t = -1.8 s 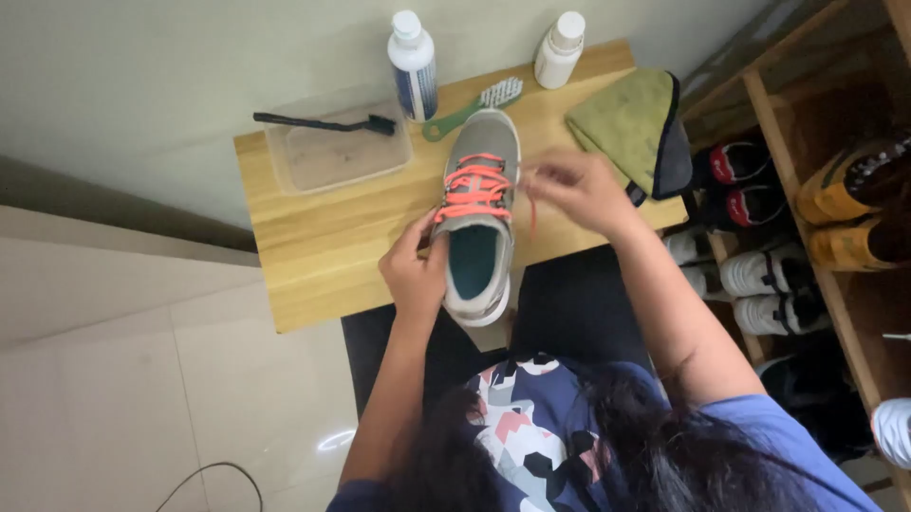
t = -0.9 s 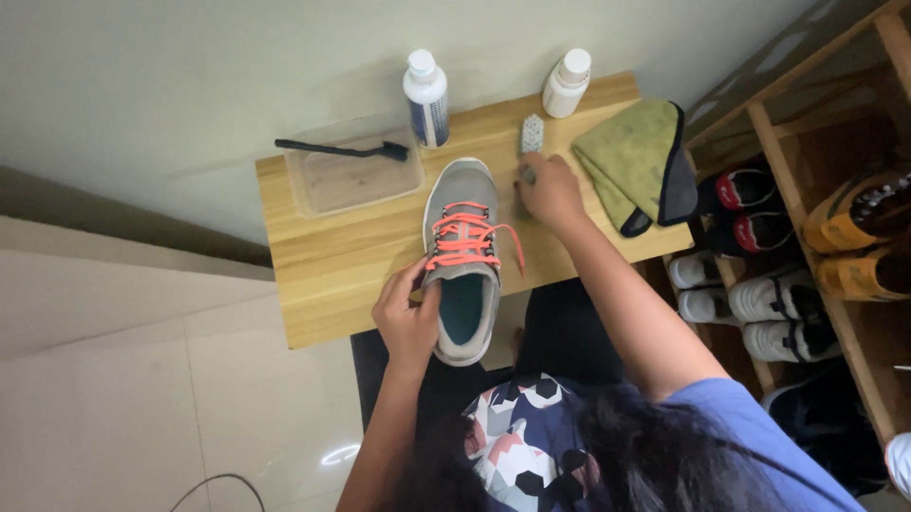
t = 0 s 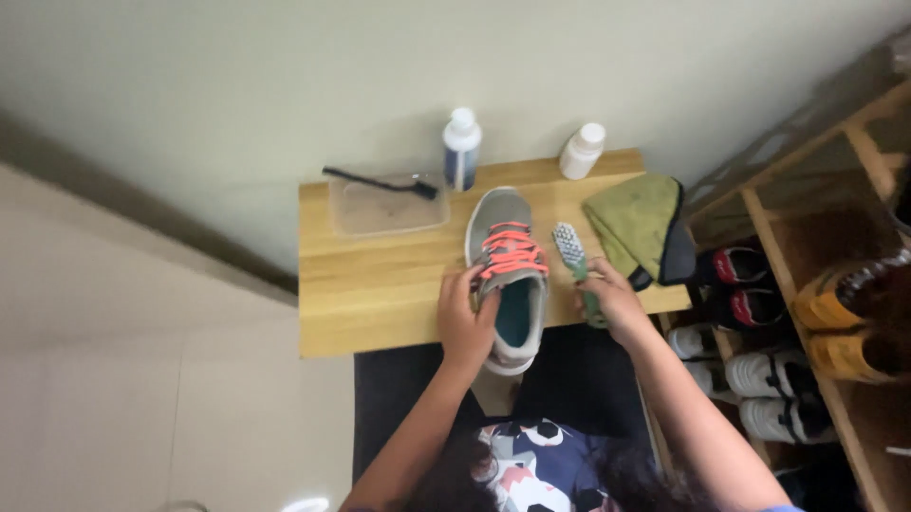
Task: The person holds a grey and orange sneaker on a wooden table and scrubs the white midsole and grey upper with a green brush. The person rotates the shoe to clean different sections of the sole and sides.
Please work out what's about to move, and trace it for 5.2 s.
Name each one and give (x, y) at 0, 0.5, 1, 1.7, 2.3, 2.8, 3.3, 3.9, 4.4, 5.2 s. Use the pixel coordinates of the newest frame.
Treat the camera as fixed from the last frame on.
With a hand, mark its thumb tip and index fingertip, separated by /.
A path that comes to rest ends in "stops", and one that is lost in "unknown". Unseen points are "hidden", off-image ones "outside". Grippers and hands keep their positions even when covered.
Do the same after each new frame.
grey sneaker with orange laces: (507, 276) (502, 278) (513, 287) (526, 287) (523, 286) (520, 286) (525, 284) stops
green brush with white bristles: (581, 273) (473, 216) (394, 205) (448, 203) (439, 222) (408, 219) (458, 205) (462, 216) (462, 201) (476, 209)
left hand: (497, 289)/(482, 265) (490, 310)/(475, 266) (502, 325)/(494, 279) (508, 324)/(499, 279) stops
right hand: (582, 284)/(576, 274) (504, 221)/(494, 210) (418, 205)/(410, 200) (486, 209)/(482, 209) (469, 216)/(469, 224) (444, 212)/(443, 220) (494, 197)/(489, 208) (494, 211)/(491, 219) (507, 206)/(493, 206) (513, 211)/(506, 212)

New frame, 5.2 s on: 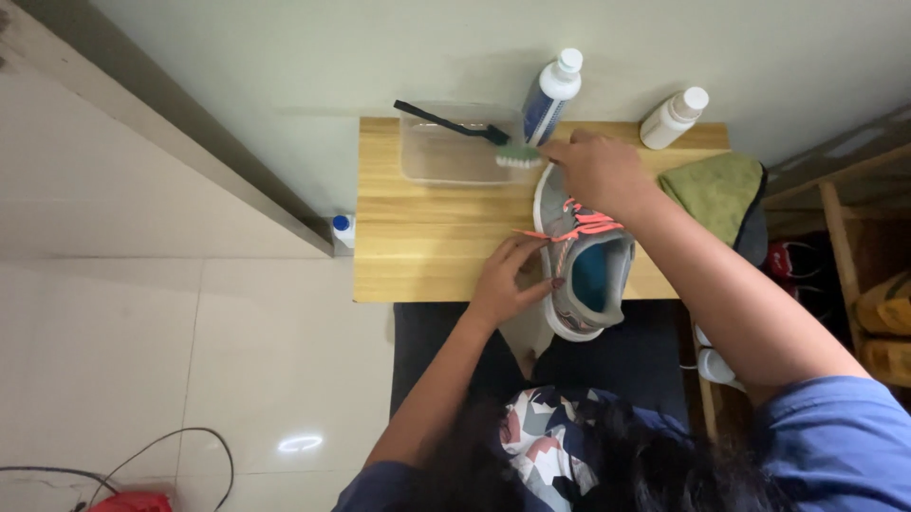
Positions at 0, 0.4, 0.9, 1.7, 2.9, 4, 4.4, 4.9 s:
grey sneaker with orange laces: (582, 245) (582, 243) (588, 234) (585, 241) (619, 233) stops
green brush with white bristles: (537, 156) (537, 163) (527, 151) (548, 148) (644, 227) (621, 252) (648, 231) (635, 240)
left hand: (560, 285)/(550, 240) (552, 260)/(544, 238) (603, 262)/(596, 266) (585, 308)/(531, 283) (585, 300)/(546, 247) stops
right hand: (568, 163)/(559, 165) (565, 166)/(558, 171) (570, 168)/(536, 154) (578, 156)/(558, 143) (666, 253)/(653, 243) (642, 279)/(629, 269) (661, 262)/(649, 245) (651, 273)/(644, 250)

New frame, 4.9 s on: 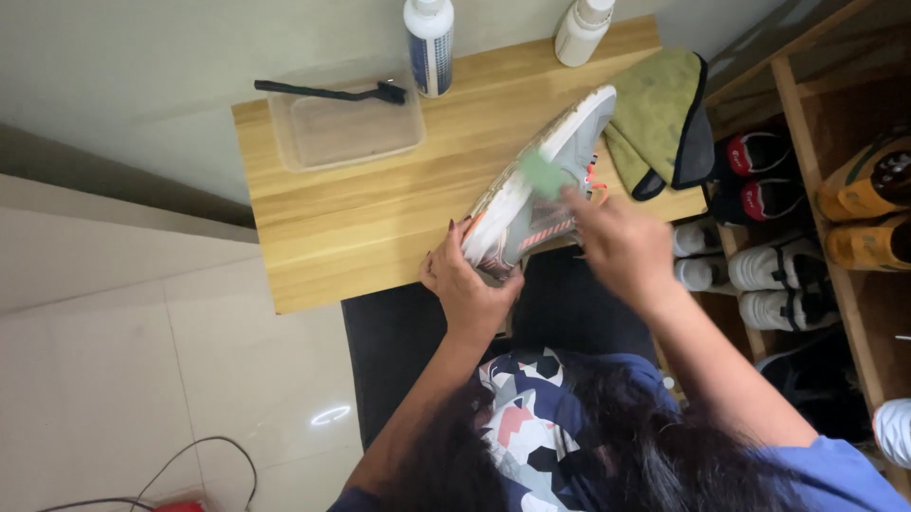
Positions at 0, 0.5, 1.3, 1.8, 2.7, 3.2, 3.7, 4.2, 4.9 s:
green brush with white bristles: (558, 188) (527, 222) (563, 174) (559, 176) (538, 203) (540, 195) (579, 161) (535, 202) (539, 220)
left hand: (513, 266)/(452, 223) (520, 262)/(471, 223) stops
right hand: (582, 221)/(569, 198) (552, 250)/(535, 234) (580, 213)/(574, 199) (578, 212)/(572, 191) (559, 228)/(553, 217) (558, 232)/(553, 223) (595, 198)/(594, 202) (556, 226)/(545, 210) (560, 243)/(549, 234)

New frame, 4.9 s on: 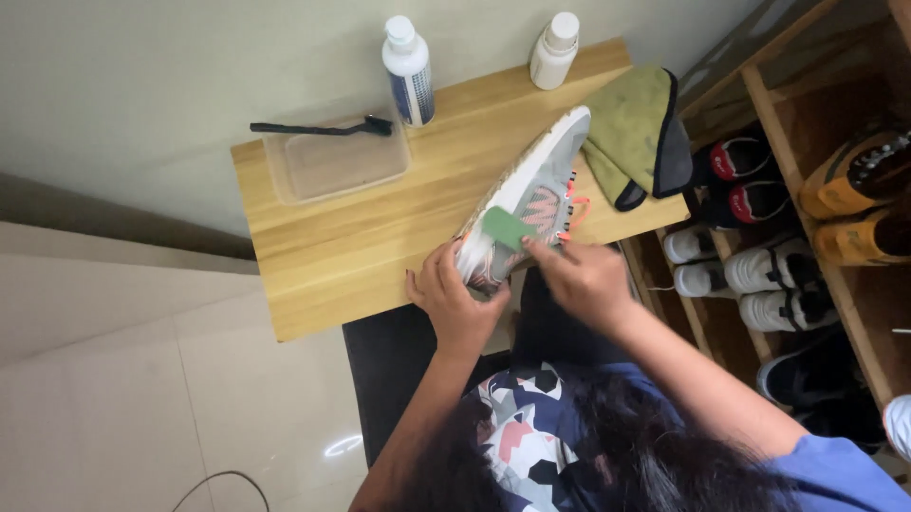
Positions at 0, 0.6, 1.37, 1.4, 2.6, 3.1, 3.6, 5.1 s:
green brush with white bristles: (522, 238) (536, 236) (567, 164) (570, 164) (557, 191) (539, 216) (566, 180) (558, 184)
right hand: (545, 259)/(533, 250) (557, 255)/(545, 242) (575, 202)/(569, 196) (585, 192)/(575, 183) (578, 212)/(574, 232) (556, 238)/(546, 231) (574, 206)/(571, 200) (574, 208)/(572, 207)

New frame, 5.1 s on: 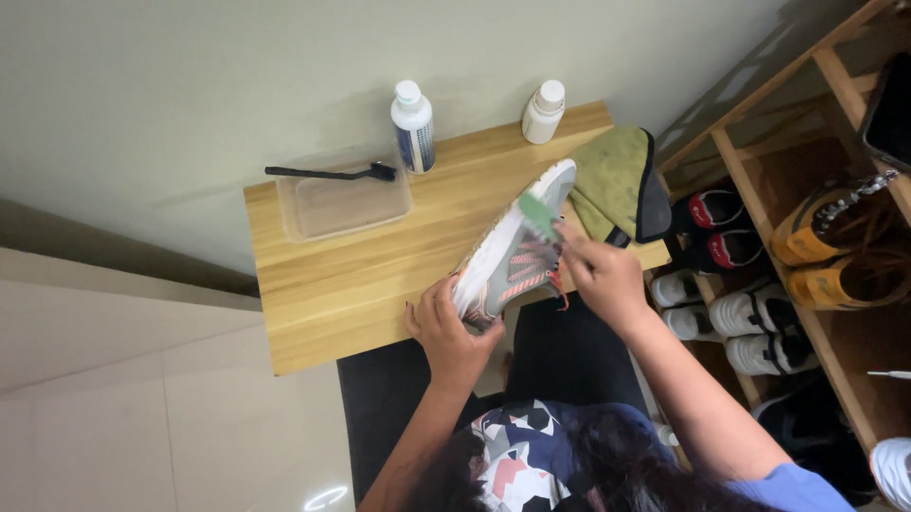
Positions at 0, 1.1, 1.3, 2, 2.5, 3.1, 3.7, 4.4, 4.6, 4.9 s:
green brush with white bristles: (548, 229) (528, 254) (548, 227) (530, 261) (560, 229) (558, 229) (556, 232) (575, 200) (533, 239) (560, 211)
right hand: (563, 251)/(561, 250) (547, 277)/(540, 274) (563, 260)/(558, 257) (554, 281)/(542, 270) (573, 253)/(566, 243) (564, 258)/(562, 254) (579, 259)/(580, 267) (576, 232)/(576, 237) (543, 262)/(544, 263) (569, 241)/(569, 252)

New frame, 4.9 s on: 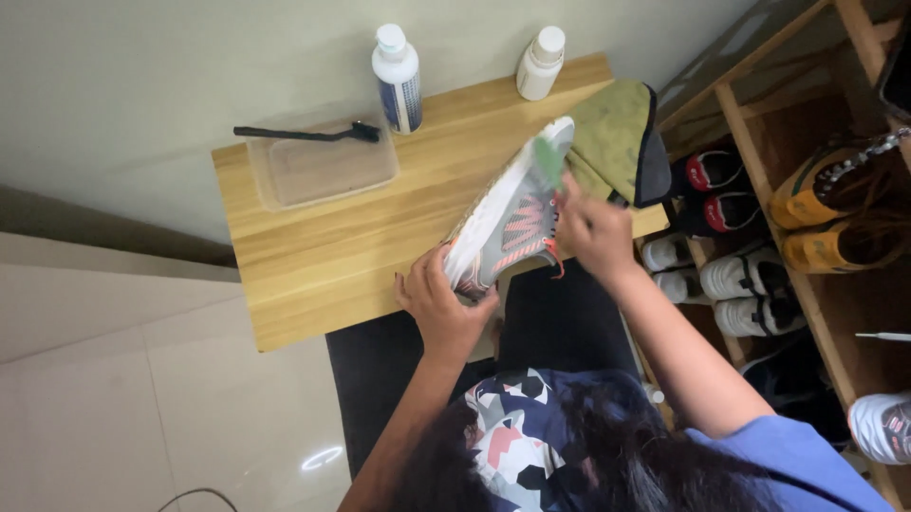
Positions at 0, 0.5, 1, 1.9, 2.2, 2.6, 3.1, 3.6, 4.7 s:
green brush with white bristles: (557, 174) (577, 158) (560, 157) (567, 172) (548, 191) (542, 197) (508, 231) (505, 228) (550, 205)
right hand: (565, 205)/(565, 217) (582, 181)/(575, 175) (573, 194)/(566, 189) (567, 197)/(566, 200) (569, 219)/(567, 227) (554, 221)/(565, 228) (534, 245)/(529, 244) (526, 251)/(521, 248) (565, 225)/(573, 236)

